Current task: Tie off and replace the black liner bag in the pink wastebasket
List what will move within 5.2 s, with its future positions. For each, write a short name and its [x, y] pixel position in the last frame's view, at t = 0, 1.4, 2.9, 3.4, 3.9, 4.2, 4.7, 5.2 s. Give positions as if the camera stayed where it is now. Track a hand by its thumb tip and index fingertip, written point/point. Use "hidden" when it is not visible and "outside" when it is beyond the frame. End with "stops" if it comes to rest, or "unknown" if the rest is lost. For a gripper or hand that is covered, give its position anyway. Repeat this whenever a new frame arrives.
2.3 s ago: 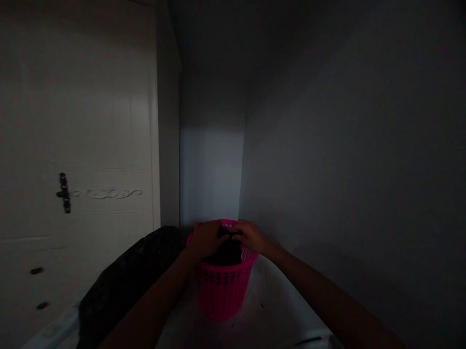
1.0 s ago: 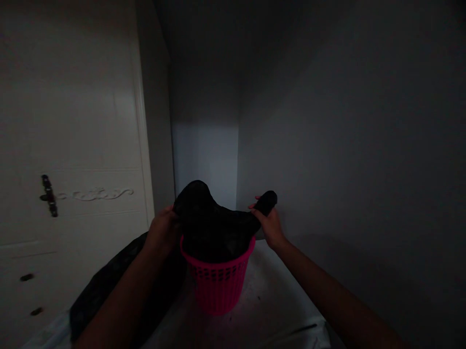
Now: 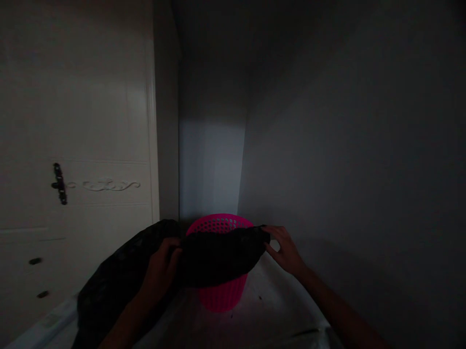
black liner bag: [221, 255] [223, 260] [225, 268] stops
left hand: [179, 248]/[181, 247] [194, 258]/[196, 255] [192, 277]/[195, 272] stops
right hand: [266, 242]/[262, 230] [255, 257]/[253, 261] [262, 262]/[258, 271] stops

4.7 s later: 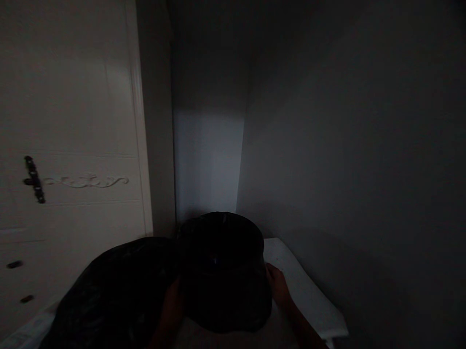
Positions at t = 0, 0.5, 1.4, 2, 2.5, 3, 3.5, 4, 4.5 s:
black liner bag: [223, 270] [223, 270] [223, 271] [224, 271] [223, 271] [223, 269] [222, 259] [222, 242] [222, 243]
left hand: [187, 280]/[190, 272] [187, 280]/[191, 274] [187, 280]/[190, 273] [186, 281]/[188, 273] [187, 280]/[189, 273] [182, 274]/[185, 270] [170, 267]/[167, 253] [225, 279]/[238, 263] [235, 281]/[240, 274]

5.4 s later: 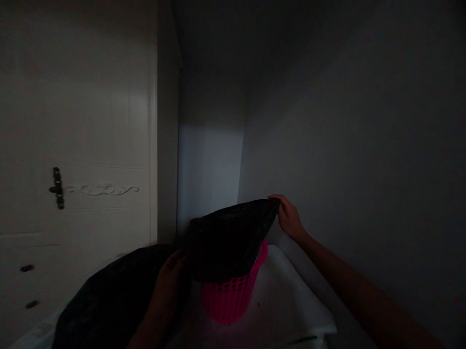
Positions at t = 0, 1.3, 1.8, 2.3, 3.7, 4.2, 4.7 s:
black liner bag: [227, 240] [230, 232] [249, 230] [232, 243] [226, 238] [225, 242] [224, 245]
right hand: [276, 202]/[268, 198] [295, 212]/[292, 202] [219, 262]/[215, 246] [238, 247]/[242, 217] [226, 209]/[221, 214] [225, 215]/[223, 218] unknown

